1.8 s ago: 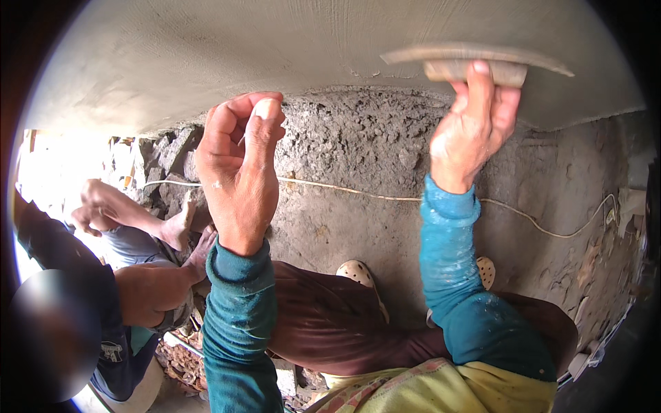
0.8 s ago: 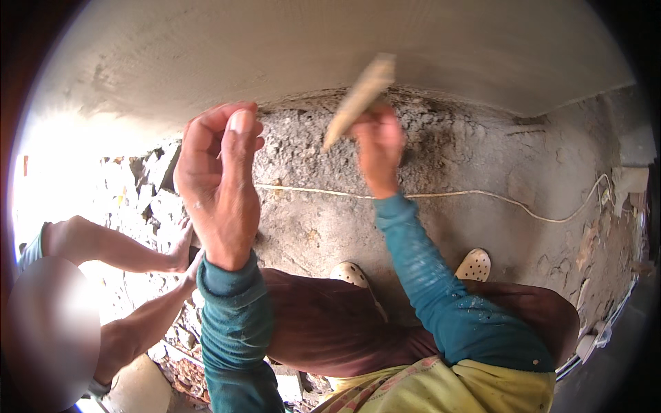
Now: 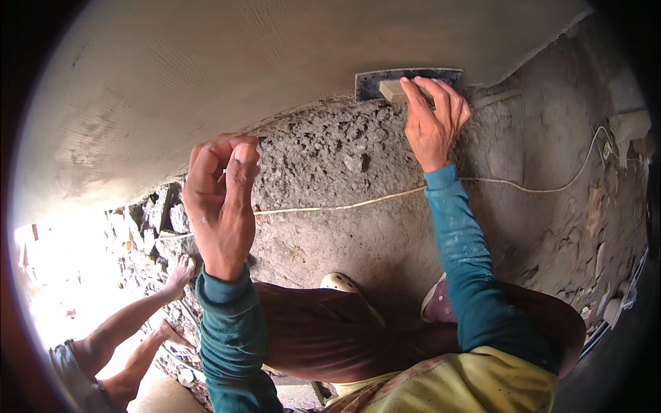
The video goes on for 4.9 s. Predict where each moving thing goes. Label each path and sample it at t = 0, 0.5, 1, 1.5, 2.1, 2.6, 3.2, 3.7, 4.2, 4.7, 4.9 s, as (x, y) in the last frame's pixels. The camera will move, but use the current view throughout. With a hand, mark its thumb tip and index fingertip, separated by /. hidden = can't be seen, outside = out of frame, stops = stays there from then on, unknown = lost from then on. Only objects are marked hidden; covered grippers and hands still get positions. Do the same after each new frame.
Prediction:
steel finishing trowel with wooden handle: (408, 87) (436, 78) (359, 69) (433, 100) (427, 96) (416, 70) (471, 89) (424, 83) (313, 99) (501, 92) (508, 87)
left hand: (242, 145)/(250, 143) (252, 143)/(256, 138) (224, 162)/(232, 152) (218, 164)/(225, 160) (239, 152)/(246, 152) (241, 153)/(246, 152) (251, 149)/(256, 147) (242, 161)/(246, 152) (228, 164)/(235, 161) (277, 155)/(278, 155) (308, 160)/(300, 157)
right hand: (411, 99)/(402, 83) (435, 96)/(449, 82) (354, 89)/(368, 78) (434, 108)/(441, 86) (435, 97)/(434, 89) (420, 66)/(422, 72) (472, 92)/(480, 81) (421, 83)/(426, 83) (314, 121)/(317, 103) (504, 96)/(508, 83) (509, 92)/(512, 80)

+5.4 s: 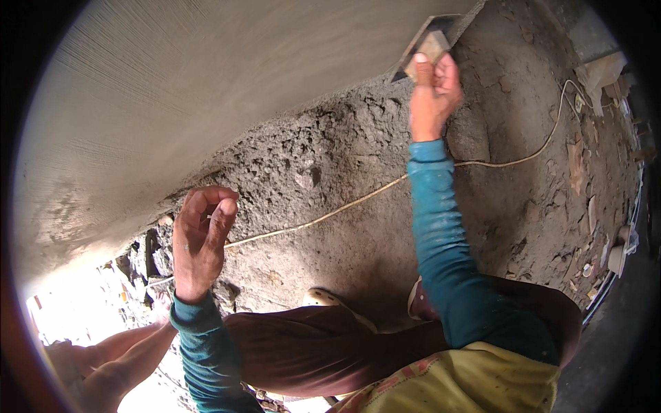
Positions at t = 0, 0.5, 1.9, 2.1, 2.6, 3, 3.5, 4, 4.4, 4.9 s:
steel finishing trowel with wooden handle: (428, 51) (425, 79) (379, 70) (368, 52) (435, 46) (432, 27) (225, 137) (445, 46) (290, 87) (401, 19)
left hand: (229, 202)/(229, 194) (228, 207)/(226, 204) (243, 209)/(242, 206) (250, 209)/(248, 207) (251, 207)/(247, 202) (239, 219)/(237, 212) (219, 230)/(219, 223) (237, 224)/(235, 217) (227, 231)/(226, 224) (218, 243)/(218, 231)
right hand: (416, 56)/(426, 50) (419, 81)/(423, 72) (388, 80)/(381, 61) (385, 63)/(360, 49) (423, 60)/(438, 48) (425, 35)/(436, 25) (238, 153)/(242, 129) (446, 49)/(448, 38) (285, 108)/(303, 91) (409, 27)/(408, 12)

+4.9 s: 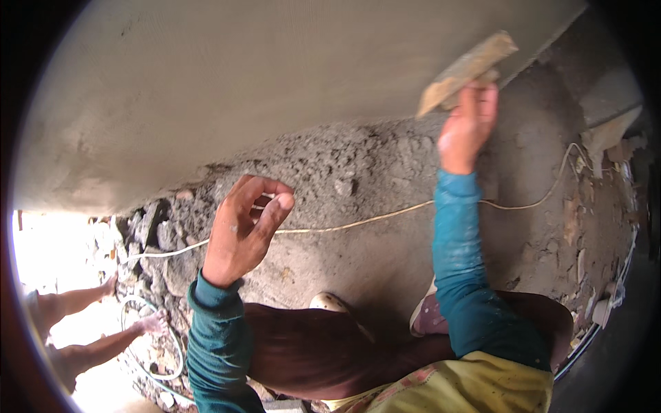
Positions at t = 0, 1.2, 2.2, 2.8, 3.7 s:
steel finishing trowel with wooden handle: (467, 75) (311, 23) (273, 43) (308, 105) (390, 63)
left hand: (294, 200)/(285, 196) (291, 197)/(287, 194) (226, 185)/(232, 183) (225, 176)/(231, 172) (232, 182)/(236, 180)
right hand: (472, 82)/(471, 72) (310, 48)/(337, 28) (296, 57)/(323, 34) (318, 115)/(297, 100) (381, 68)/(399, 63)

